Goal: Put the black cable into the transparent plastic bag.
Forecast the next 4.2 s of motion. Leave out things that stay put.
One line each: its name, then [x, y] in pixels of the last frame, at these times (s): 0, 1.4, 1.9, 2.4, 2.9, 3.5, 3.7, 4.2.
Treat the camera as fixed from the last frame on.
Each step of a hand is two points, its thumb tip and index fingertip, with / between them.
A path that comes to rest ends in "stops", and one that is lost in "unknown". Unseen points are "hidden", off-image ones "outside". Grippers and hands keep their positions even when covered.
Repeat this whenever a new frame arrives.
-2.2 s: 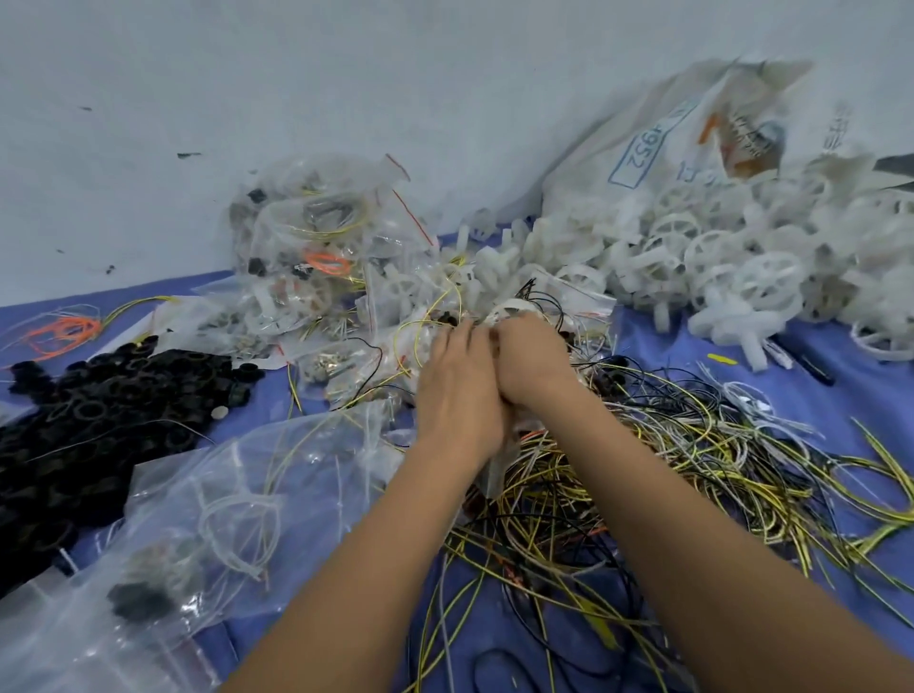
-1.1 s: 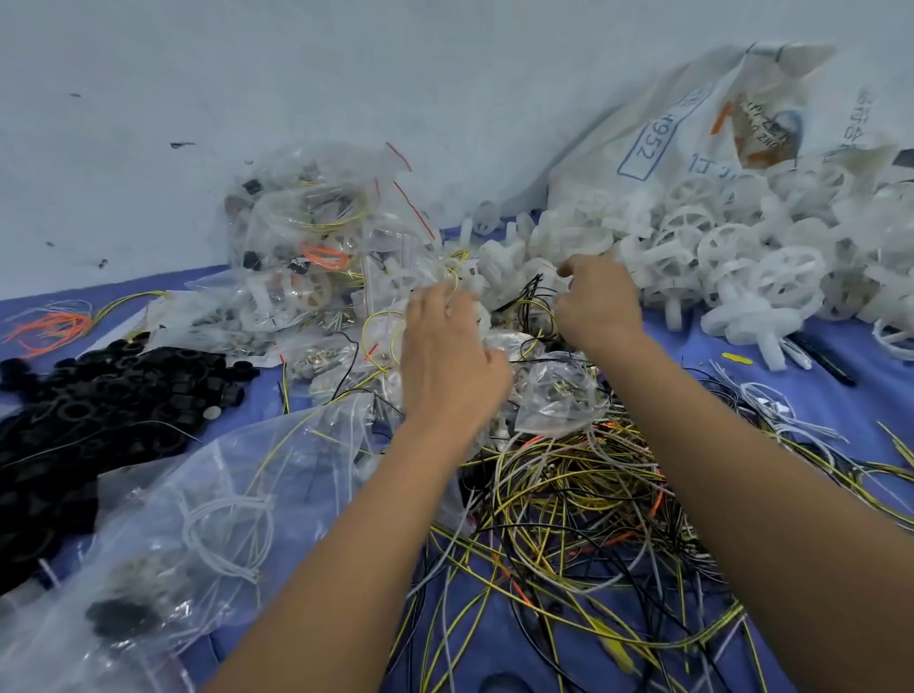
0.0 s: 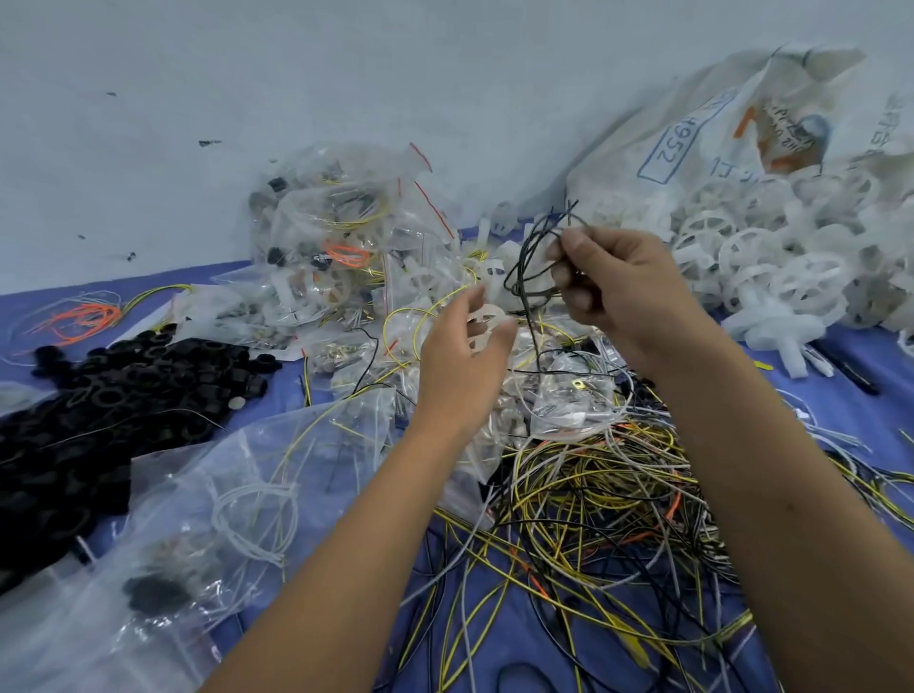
coiled black cable: [538, 264] [271, 424] [350, 423] [327, 477] [264, 517] [175, 573] [130, 593] [163, 573]
left hand: [507, 317]/[492, 288] [332, 409]/[348, 451] [393, 446]/[351, 440] [318, 432]/[314, 445] [360, 438]/[351, 453] [364, 438]/[356, 456] [360, 434]/[351, 455] [358, 429]/[352, 455]
right hand: [563, 236]/[549, 261] [339, 446]/[344, 425] [422, 405]/[426, 414] [400, 467]/[425, 473] [391, 512]/[363, 537] [339, 480]/[308, 490] [361, 444]/[343, 479] [414, 373]/[403, 401]

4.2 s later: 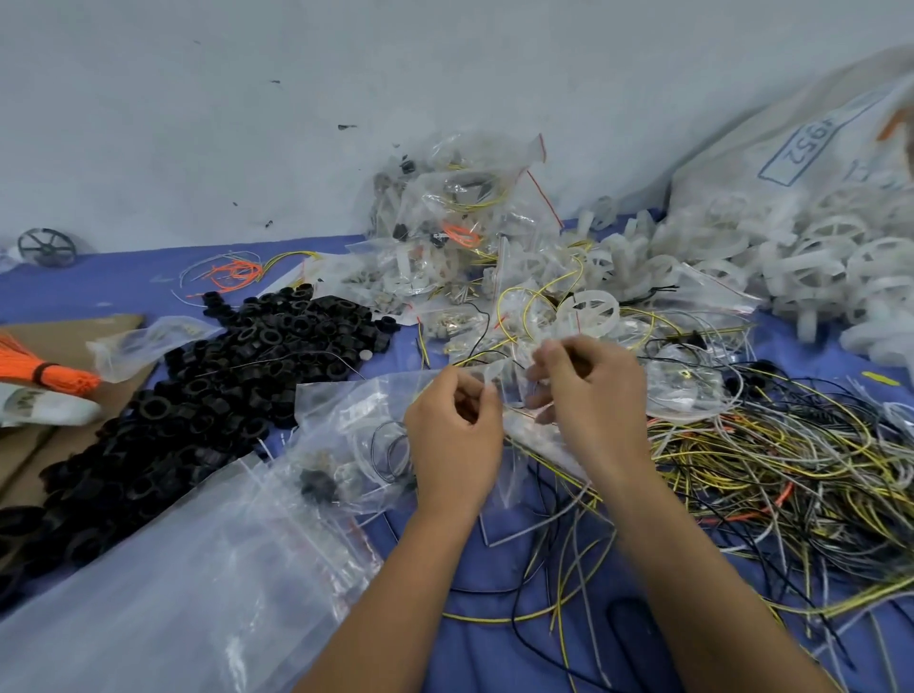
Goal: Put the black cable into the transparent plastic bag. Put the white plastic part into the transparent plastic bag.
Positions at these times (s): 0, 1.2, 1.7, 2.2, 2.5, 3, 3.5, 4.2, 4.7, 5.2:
transparent zip bag: [383, 440] [376, 441] [377, 437] [356, 412] stops
coiled black cable: [390, 450] [398, 446] [406, 433] hidden hidden hidden hidden [401, 443] stops
coiled yellow cable: [530, 309] [530, 309] [530, 309] [545, 273] [551, 258] [589, 253] [479, 373] [490, 381] [517, 383] [516, 360]
left hand: [489, 383]/[487, 402] [484, 386]/[486, 405] [493, 371]/[493, 386] [590, 264]/[569, 233] [561, 279]/[541, 295] [543, 288]/[527, 321] [354, 308]/[398, 312] [479, 349]/[475, 377] [496, 349]/[510, 352] [476, 352]/[491, 352]
right hand: [547, 338]/[533, 363] [579, 357]/[577, 354] [574, 295]/[589, 317] [576, 246]/[576, 249] [579, 244]/[577, 251] [648, 250]/[633, 236] [545, 349]/[528, 327] [552, 355]/[543, 328] [541, 366]/[527, 374] [563, 353]/[552, 358]

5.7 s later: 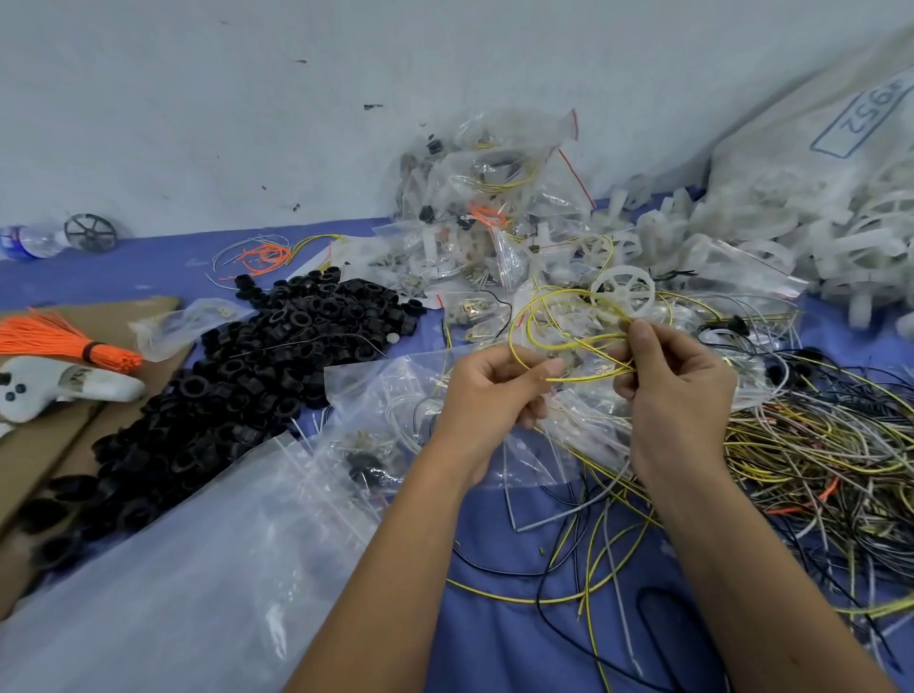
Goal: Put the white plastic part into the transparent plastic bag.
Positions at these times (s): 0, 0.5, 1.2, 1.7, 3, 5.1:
coiled yellow cable: [570, 336] [574, 345] [555, 383] [566, 397] [433, 398] [381, 398]
left hand: [555, 365]/[547, 376] [515, 387]/[518, 399] [500, 353]/[492, 374] [537, 358]/[524, 387] [550, 353]/[537, 385] [523, 339]/[507, 375]
right hand: [639, 324]/[622, 329] [636, 329]/[621, 334] [598, 356]/[590, 361] [554, 368]/[544, 370] [543, 418]/[523, 433] [474, 367]/[460, 374]

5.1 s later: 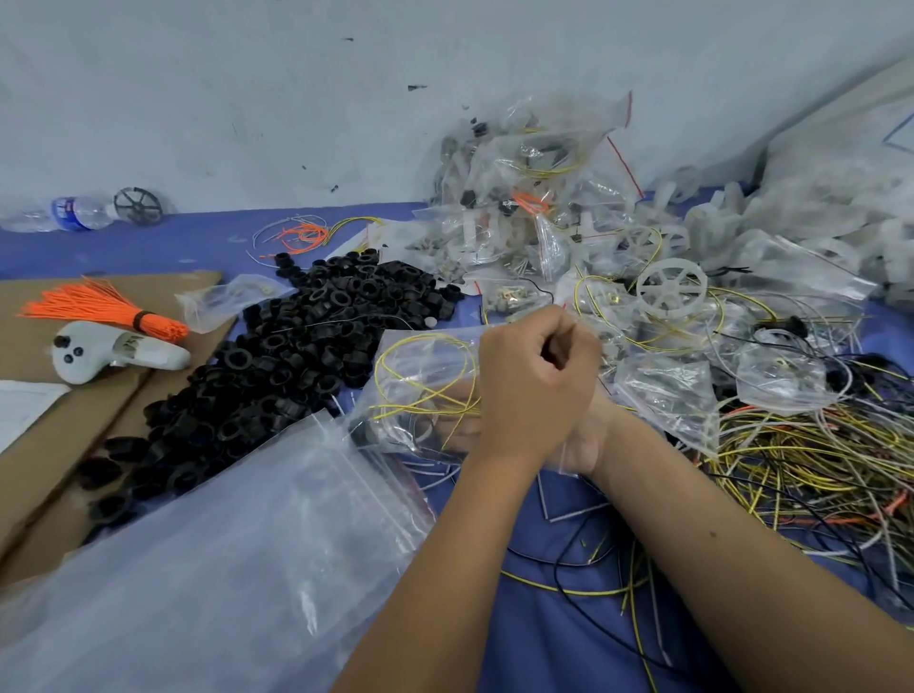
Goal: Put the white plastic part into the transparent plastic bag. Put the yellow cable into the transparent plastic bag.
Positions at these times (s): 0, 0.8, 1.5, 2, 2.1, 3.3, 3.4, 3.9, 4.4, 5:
transparent zip bag: [450, 393] [430, 400] [452, 402] [463, 401] [465, 403] [445, 403] [444, 401] [445, 400] [461, 391] [471, 398]
coiled yellow cable: [424, 380] [398, 389] [425, 389] [429, 388] [429, 388] [417, 384] [415, 382] [417, 382] [425, 390] [432, 393]
white plastic spoked wheel: [671, 289] [671, 289] [671, 289] [670, 280] [674, 286] [565, 327] [559, 325] [530, 334] [499, 345] [490, 388]
left hand: [577, 327]/[561, 363] [484, 309]/[493, 320] [537, 331]/[536, 340] [603, 356]/[561, 359] [597, 373]/[561, 369] [519, 326]/[525, 347] [511, 326]/[519, 347] [523, 324]/[526, 342] [572, 332]/[570, 353] [583, 344]/[580, 364]
right hand: [520, 354]/[507, 361] [527, 315]/[466, 364] [547, 361]/[557, 383] [664, 333]/[670, 306] [669, 329]/[675, 317] [575, 356]/[574, 357] [568, 366]/[566, 364] [554, 404]/[532, 368] [540, 404]/[526, 419] [545, 402]/[556, 428]

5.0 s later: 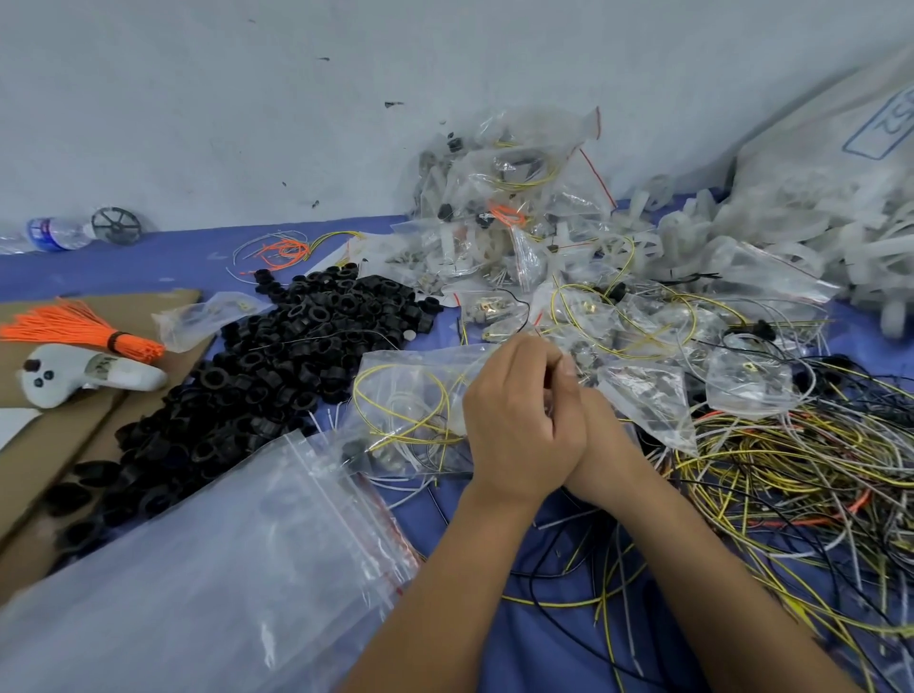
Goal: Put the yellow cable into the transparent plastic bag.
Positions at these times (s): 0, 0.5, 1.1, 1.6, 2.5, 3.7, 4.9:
transparent zip bag: [443, 410] [443, 403] [439, 402] [440, 409] [432, 404] [424, 404] [466, 414]
coiled yellow cable: [404, 407] [399, 403] [397, 404] [391, 409] [399, 397] [391, 403] [371, 391]
white plastic spoked wheel: [460, 400] [454, 380] [452, 383] [437, 386] [451, 374] [431, 383] hidden
white plastic spoked wheel: hidden hidden hidden hidden [633, 253] [556, 338] [496, 426]
left hand: [551, 354]/[550, 374] [558, 349]/[555, 372] [541, 352]/[537, 372] [534, 352]/[537, 368] [535, 359]/[535, 379] [494, 327]/[498, 351] [551, 333]/[546, 352]
right hand: [518, 411]/[528, 438] [523, 385]/[519, 401] [518, 395]/[526, 430] [509, 406]/[504, 424] [641, 280]/[617, 270] [586, 349]/[579, 343] [509, 405]/[516, 401]

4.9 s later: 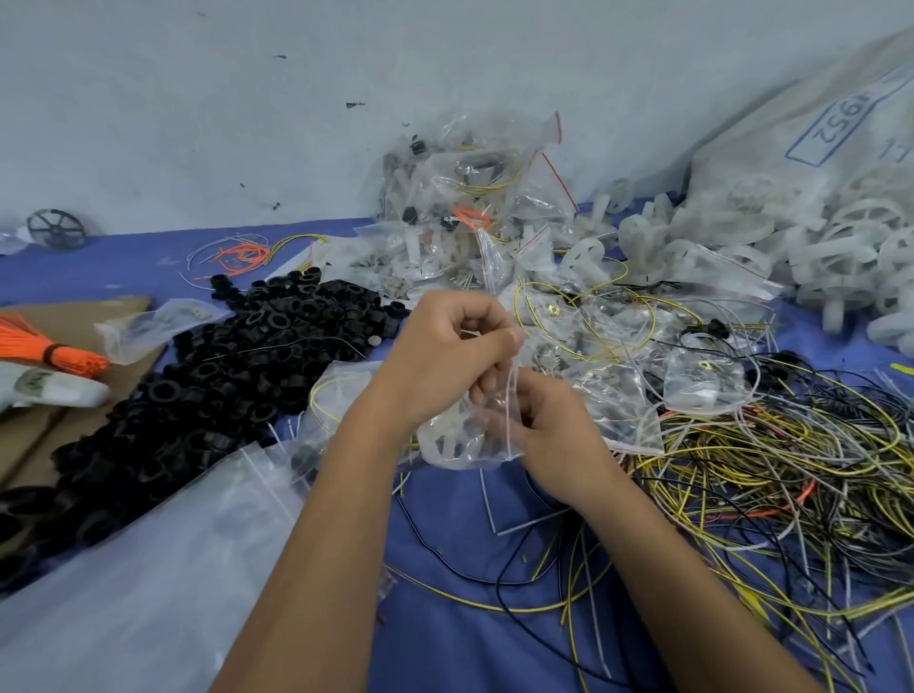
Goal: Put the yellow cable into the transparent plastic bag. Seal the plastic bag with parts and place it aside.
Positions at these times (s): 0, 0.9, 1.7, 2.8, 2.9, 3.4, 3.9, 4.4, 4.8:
transparent zip bag: [428, 421] [429, 418] [472, 473] [484, 490] [483, 490] [475, 507] [476, 492] [478, 478] [482, 515]
coiled yellow cable: [328, 402] [400, 458] [458, 538] [479, 562] [479, 562] [475, 575] [474, 561] [470, 541] [481, 602]
white plastic spoked wheel: hidden [426, 429] [448, 481] [452, 509] [452, 509] [443, 523] [443, 507] [444, 486] [450, 542]
white plastic spoked wheel: [460, 433] [465, 386] [490, 432] [489, 459] [487, 458] [475, 465] [475, 453] [476, 439] [504, 490]
left hand: [512, 337]/[506, 357] [450, 307]/[453, 327] [483, 394]/[491, 377] [386, 359]/[385, 377] [393, 362]/[387, 379] [394, 358]/[389, 383] [392, 347]/[400, 353] [411, 342]/[423, 357] [448, 437]/[453, 408]
right hand: [473, 411]/[479, 406] [498, 437]/[442, 439] [535, 349]/[544, 321] [541, 361]/[534, 355] [550, 365]/[535, 325] [525, 361]/[537, 389] [506, 367]/[516, 374] [509, 368]/[530, 360] [569, 371]/[553, 351]

